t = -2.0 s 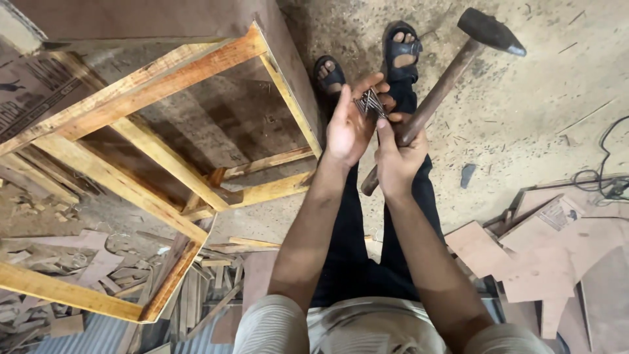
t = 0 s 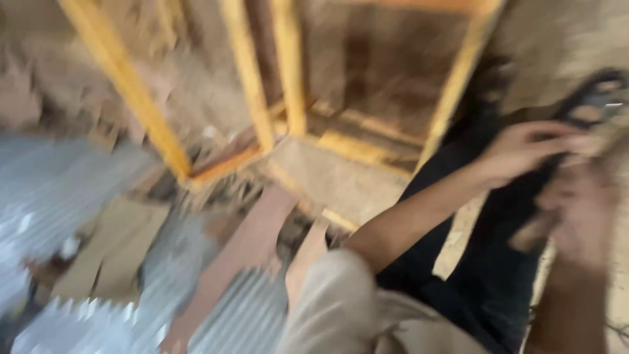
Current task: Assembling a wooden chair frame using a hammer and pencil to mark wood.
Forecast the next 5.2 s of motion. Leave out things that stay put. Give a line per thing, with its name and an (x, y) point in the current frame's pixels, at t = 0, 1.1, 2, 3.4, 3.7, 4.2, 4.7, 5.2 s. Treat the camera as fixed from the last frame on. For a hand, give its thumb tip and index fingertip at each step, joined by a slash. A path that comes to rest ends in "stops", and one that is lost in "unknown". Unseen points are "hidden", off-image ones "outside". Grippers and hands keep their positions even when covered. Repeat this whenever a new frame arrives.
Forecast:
hammer with wooden handle: (560, 202) (564, 97) (581, 72) outside outside outside outside outside
bunch of metal nails: hidden hidden hidden (497, 87) (617, 118) outside (611, 141) hidden
left hand: (573, 142)/(577, 142) outside outside (501, 38)/(514, 66) (606, 65)/outside outside (626, 110)/outside (574, 115)/(599, 102)
right hand: (544, 170)/(544, 172) (552, 130)/(510, 126) (587, 90)/(518, 106) (556, 144)/(553, 152) (626, 175)/outside outside outside (607, 113)/(590, 117)

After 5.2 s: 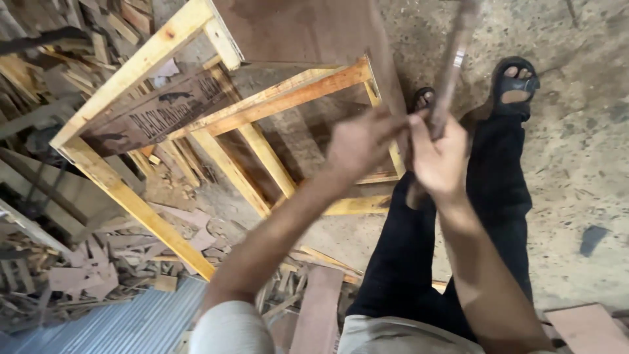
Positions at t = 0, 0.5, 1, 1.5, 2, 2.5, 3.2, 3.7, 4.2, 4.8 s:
hammer with wooden handle: (444, 93) (382, 111) (352, 112) (377, 109) (449, 95) (341, 112) (375, 100) (341, 111) (402, 108) outside
left hand: (396, 126)/(404, 113) (311, 38)/(314, 35) (308, 39)/(308, 39) (332, 43)/(318, 51) (273, 57)/(257, 57) (276, 56)/(252, 50) (275, 56)/(258, 52) (283, 47)/(268, 54) (286, 42)/(279, 62) (397, 245)/(409, 244)
right hand: (415, 116)/(413, 122) (382, 131)/(368, 140) (366, 120)/(344, 147) (382, 119)/(358, 142) (435, 113)/(398, 130) (387, 118)/(359, 139) (374, 110)/(357, 138) (368, 110)/(349, 134) (404, 103)/(394, 129) outside

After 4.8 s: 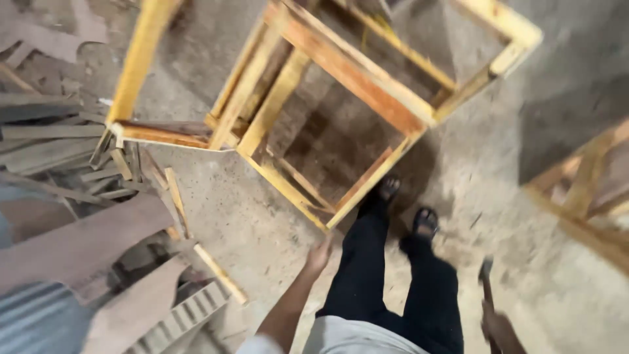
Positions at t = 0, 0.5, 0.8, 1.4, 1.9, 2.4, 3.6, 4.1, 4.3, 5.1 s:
hammer with wooden handle: (488, 300) (491, 283) (394, 262) (268, 246) (145, 118) (127, 99) (143, 89) (121, 80) (121, 80) hidden
left hand: (331, 235)/(335, 241) (333, 310)/(339, 323) (294, 342)/(303, 352) (218, 306)/(226, 304) (121, 290)/(129, 288) (29, 170)/(34, 174) outside/(4, 74) (23, 69)/(31, 73) (28, 41)/(36, 46) outside
right hand: (482, 293)/(481, 317) (477, 287)/(494, 307) (394, 276)/(410, 277) (271, 252)/(287, 251) (151, 130)/(168, 131) (130, 113)/(146, 113) (143, 103)/(151, 108) (100, 44)/(101, 30) (78, 12)/outside outside

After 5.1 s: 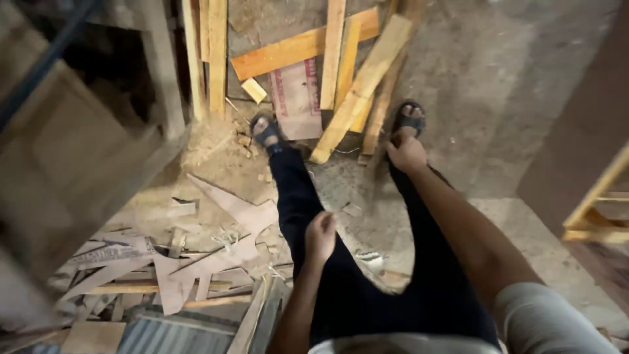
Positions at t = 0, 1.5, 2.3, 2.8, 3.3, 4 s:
long pale wooden plank: (361, 88) (293, 68) (290, 58) stops
short wooden plank: (333, 51) (333, 51) (329, 68) (315, 58) (291, 44) (258, 24)
short yellow wooden plank: (347, 61) (347, 61) (339, 66) (312, 64) (281, 45) (236, 18)
left hand: (333, 215)/(333, 216) (308, 163)/(309, 167) (306, 158)/(307, 161) (304, 155)/(304, 160) (296, 147)/(299, 152) (270, 146)/(274, 151)
right hand: (389, 142)/(399, 138) (318, 80)/(320, 63) (337, 73)/(354, 57) (309, 62)/(329, 52) unknown

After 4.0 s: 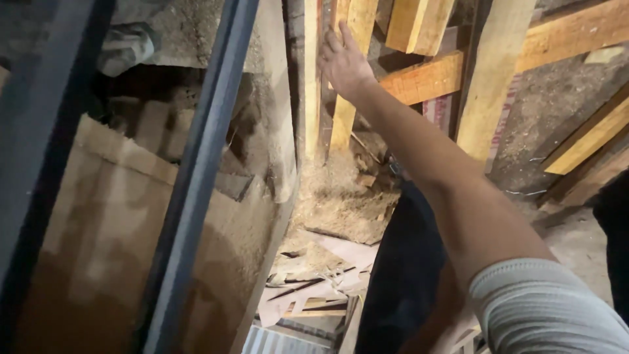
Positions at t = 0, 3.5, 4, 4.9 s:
left hand: (463, 254)/(462, 255) (528, 258)/(521, 257) (506, 238)/(500, 236) unknown

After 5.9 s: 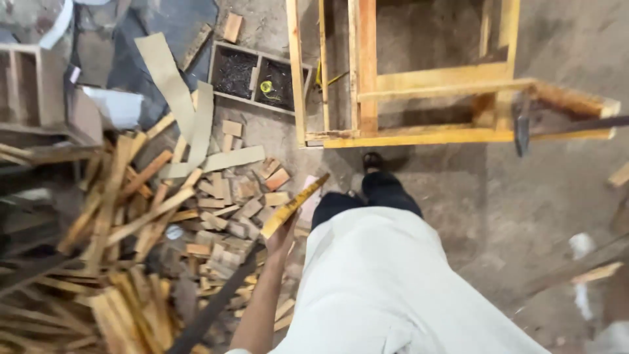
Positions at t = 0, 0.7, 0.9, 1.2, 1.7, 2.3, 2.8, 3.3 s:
yellow wooden slat: (293, 206) (212, 139) (214, 131) (222, 121) (219, 107) (168, 79) (143, 53) outside
left hand: (279, 216)/(283, 208) (208, 136)/(210, 128) (205, 132)/(205, 126) (212, 126)/(214, 117) (208, 116)/(207, 105) (166, 86)/(166, 75) (137, 62)/(139, 52) (170, 2)/outside
right hand: (536, 103)/(515, 52) (316, 219)/(315, 221) (287, 227)/(284, 231) (269, 255)/(264, 251) (291, 226)/(307, 216) (248, 190)/(260, 179) (262, 184)/(270, 174) (336, 107)/(339, 101)

